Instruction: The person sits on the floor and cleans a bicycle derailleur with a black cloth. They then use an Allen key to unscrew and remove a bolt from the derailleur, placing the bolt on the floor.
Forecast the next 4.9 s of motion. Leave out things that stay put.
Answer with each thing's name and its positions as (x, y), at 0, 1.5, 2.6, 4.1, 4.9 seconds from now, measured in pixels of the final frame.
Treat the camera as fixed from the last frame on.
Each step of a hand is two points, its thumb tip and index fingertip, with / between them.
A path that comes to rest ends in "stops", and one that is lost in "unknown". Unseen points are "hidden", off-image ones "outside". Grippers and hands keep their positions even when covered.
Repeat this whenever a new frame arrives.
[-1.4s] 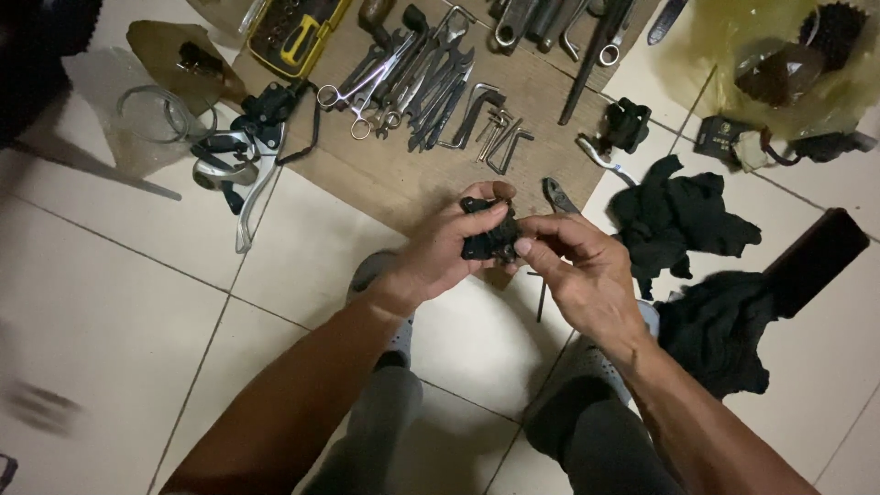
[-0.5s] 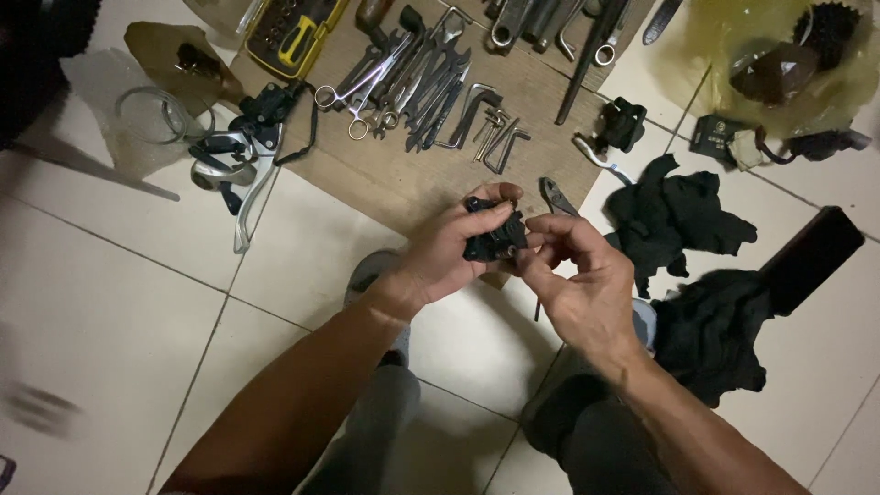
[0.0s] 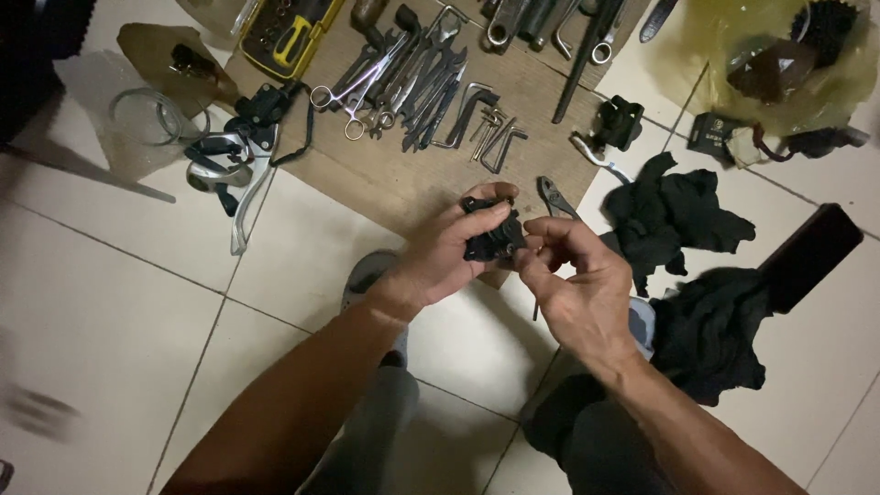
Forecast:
left hand: (504, 207)/(514, 191) (496, 223)/(501, 182) (499, 217)/(498, 177) (496, 225)/(503, 179) (505, 238)/(513, 184)
right hand: (521, 258)/(529, 229) (521, 248)/(523, 233) (527, 249)/(532, 228) (538, 254)/(530, 220) (550, 261)/(529, 231)

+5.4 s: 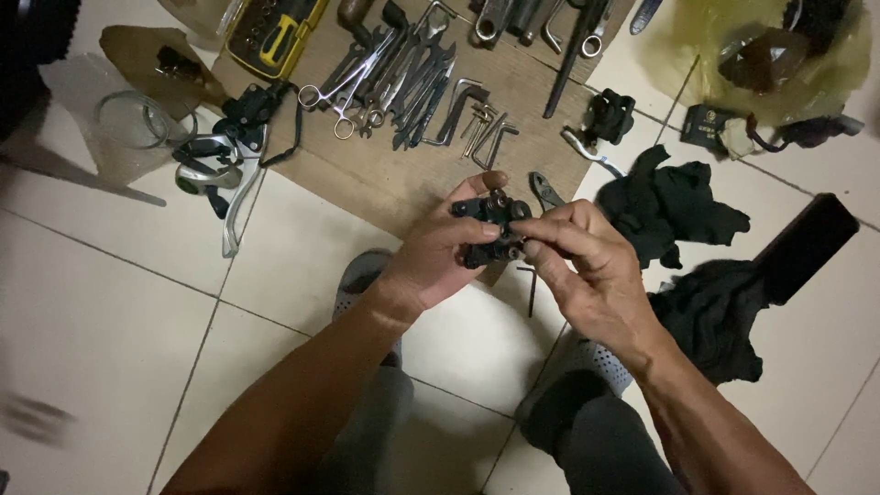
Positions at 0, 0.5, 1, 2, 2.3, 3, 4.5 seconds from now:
black bicycle derailleur body (caliper-like): (488, 228) (488, 230) (486, 227) (497, 221) (509, 215) (518, 215) (521, 222)
small black lever arm: (520, 213) (518, 215) (512, 237) (528, 228) (561, 213) (569, 214) (592, 228)
left hand: (502, 234)/(507, 180) (504, 239)/(507, 179) (499, 231)/(499, 173) (515, 218)/(509, 169) (529, 234)/(541, 215) (539, 220)/(534, 178) (543, 219)/(534, 168)
right hand: (528, 249)/(516, 227) (523, 245)/(524, 219) (528, 254)/(522, 227) (545, 238)/(533, 208) (582, 230)/(558, 205) (595, 231)/(570, 200) (599, 237)/(588, 196)

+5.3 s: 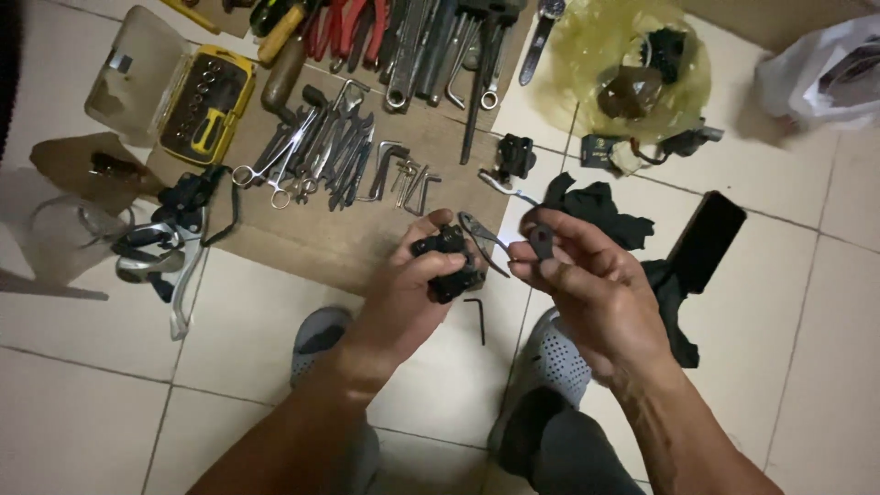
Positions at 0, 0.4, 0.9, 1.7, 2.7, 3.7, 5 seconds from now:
black bicycle derailleur body (caliper-like): (448, 264) (452, 259) (449, 259) (450, 260) (461, 262) (461, 260) (470, 265)
small black lever arm: (542, 243) (554, 236) (526, 255) (511, 256) (505, 262) stops
left hand: (455, 261)/(457, 214) (450, 260)/(459, 211) (453, 262)/(460, 212) (461, 269)/(457, 208) (473, 270)/(465, 209) (476, 264)/(461, 207) (489, 264)/(463, 214)
right hand: (549, 267)/(538, 216) (564, 263)/(560, 208) (544, 278)/(537, 229) (528, 277)/(517, 241) (520, 282)/(515, 247) (524, 272)/(520, 247) (513, 266)/(504, 252)

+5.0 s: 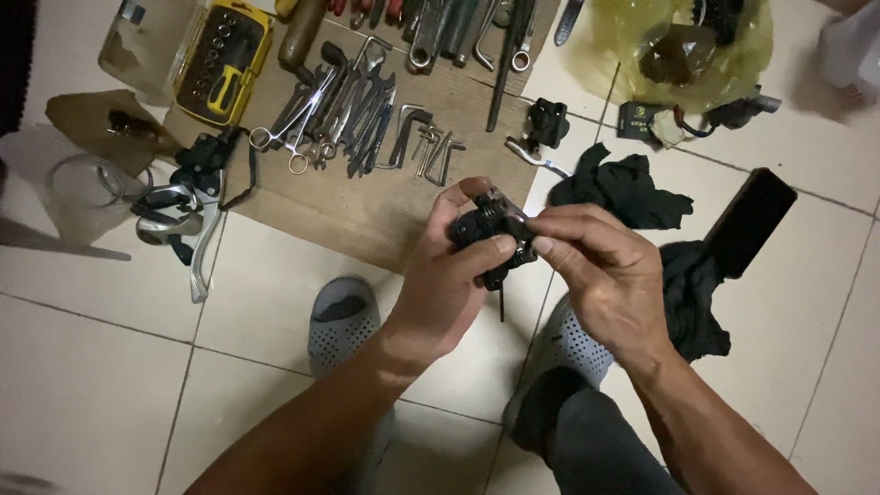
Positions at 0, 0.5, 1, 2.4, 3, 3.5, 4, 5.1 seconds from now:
black bicycle derailleur body (caliper-like): (491, 241) (490, 236) (497, 240) (486, 244) (484, 255) (491, 263) stops
small black lever arm: (523, 237) (551, 223) (568, 219) (583, 241) (583, 270) (571, 275) (570, 273) hidden
small dark coil spring: hidden hidden hidden hidden hidden (512, 268) (511, 269) (546, 244)
left hand: (512, 241)/(485, 185) (518, 230)/(494, 179) (523, 228)/(504, 182) (502, 239)/(491, 186) (496, 258)/(495, 198) (502, 264)/(510, 206) (497, 278)/(511, 210) (487, 281)/(511, 205)
right hand: (537, 244)/(528, 227) (571, 234)/(557, 212) (593, 229)/(573, 205) (605, 249)/(589, 196) (528, 274)/(519, 235) (523, 284)/(506, 251) (525, 282)/(505, 255) (567, 253)/(543, 231)

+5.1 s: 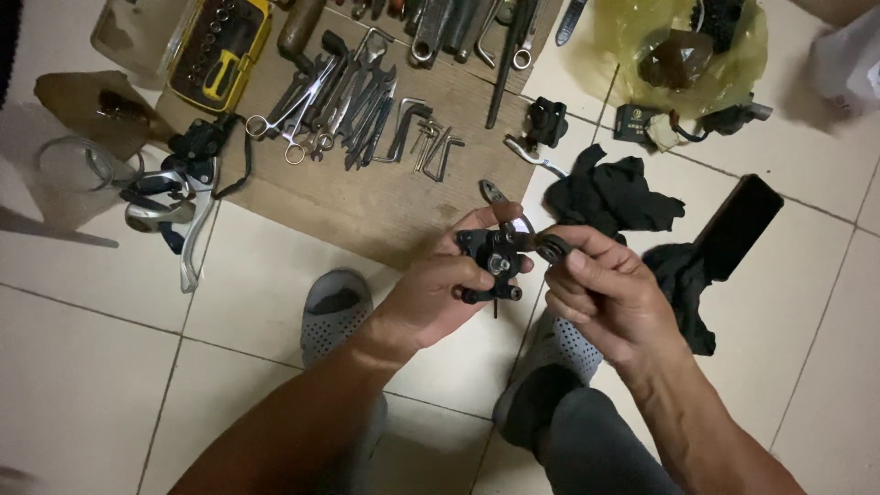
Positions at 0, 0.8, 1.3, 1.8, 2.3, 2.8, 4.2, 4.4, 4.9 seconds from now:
black bicycle derailleur body (caliper-like): (490, 264) (485, 262) (469, 266) (455, 260) (452, 266) (438, 266) (427, 268) stops
small black lever arm: hidden (582, 299) (572, 294) hidden hidden hidden hidden (519, 246) (509, 253)
small dark coil spring: (551, 247) (542, 246) (536, 245) (498, 250) (493, 256) (490, 245) (481, 242) stops
left hand: (491, 283)/(519, 207) (509, 261)/(510, 218) (463, 224)/(488, 225) (458, 221)/(472, 228) (451, 221)/(462, 233) (431, 222)/(445, 231) (416, 228)/(432, 236) stops
right hand: (573, 257)/(550, 234) (558, 259)/(541, 241) (549, 258)/(532, 237) (512, 253)/(508, 250) (503, 258)/(502, 256) (499, 246)/(500, 250) (484, 243)/(481, 239) (490, 244)/(487, 239) (505, 257)/(498, 239)

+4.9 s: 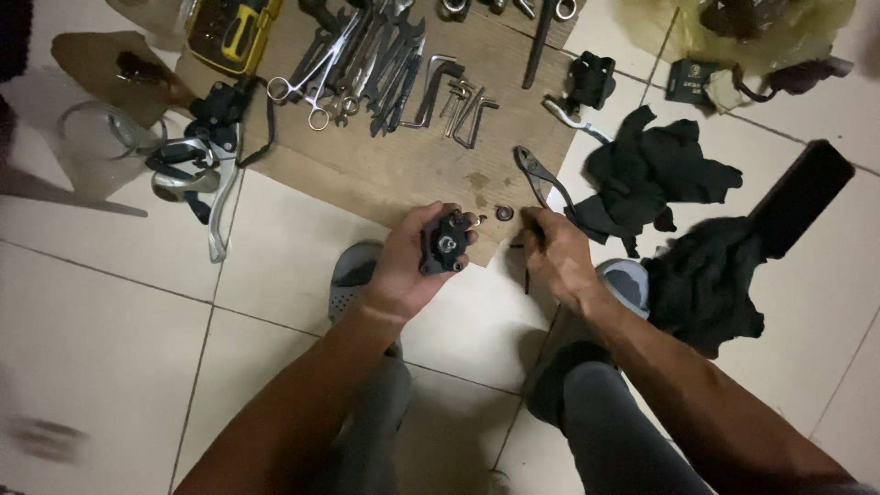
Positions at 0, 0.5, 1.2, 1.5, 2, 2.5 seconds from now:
black bicycle derailleur body (caliper-like): (445, 242) (458, 238) (464, 237) (462, 235) (472, 238) (478, 241)
small black lever arm: (533, 227) (521, 227) (510, 234) (510, 234) hidden hidden
left hand: (434, 201)/(451, 209) (441, 185)/(469, 199) (452, 178)/(484, 194) (451, 176)/(472, 195) (462, 179)/(497, 197) (470, 191)/(502, 205)
right hand: (529, 231)/(522, 211) (514, 239)/(527, 212) (517, 258)/(522, 247) (522, 248)/(530, 235) (492, 257)/(494, 247) (483, 255)/(485, 248)

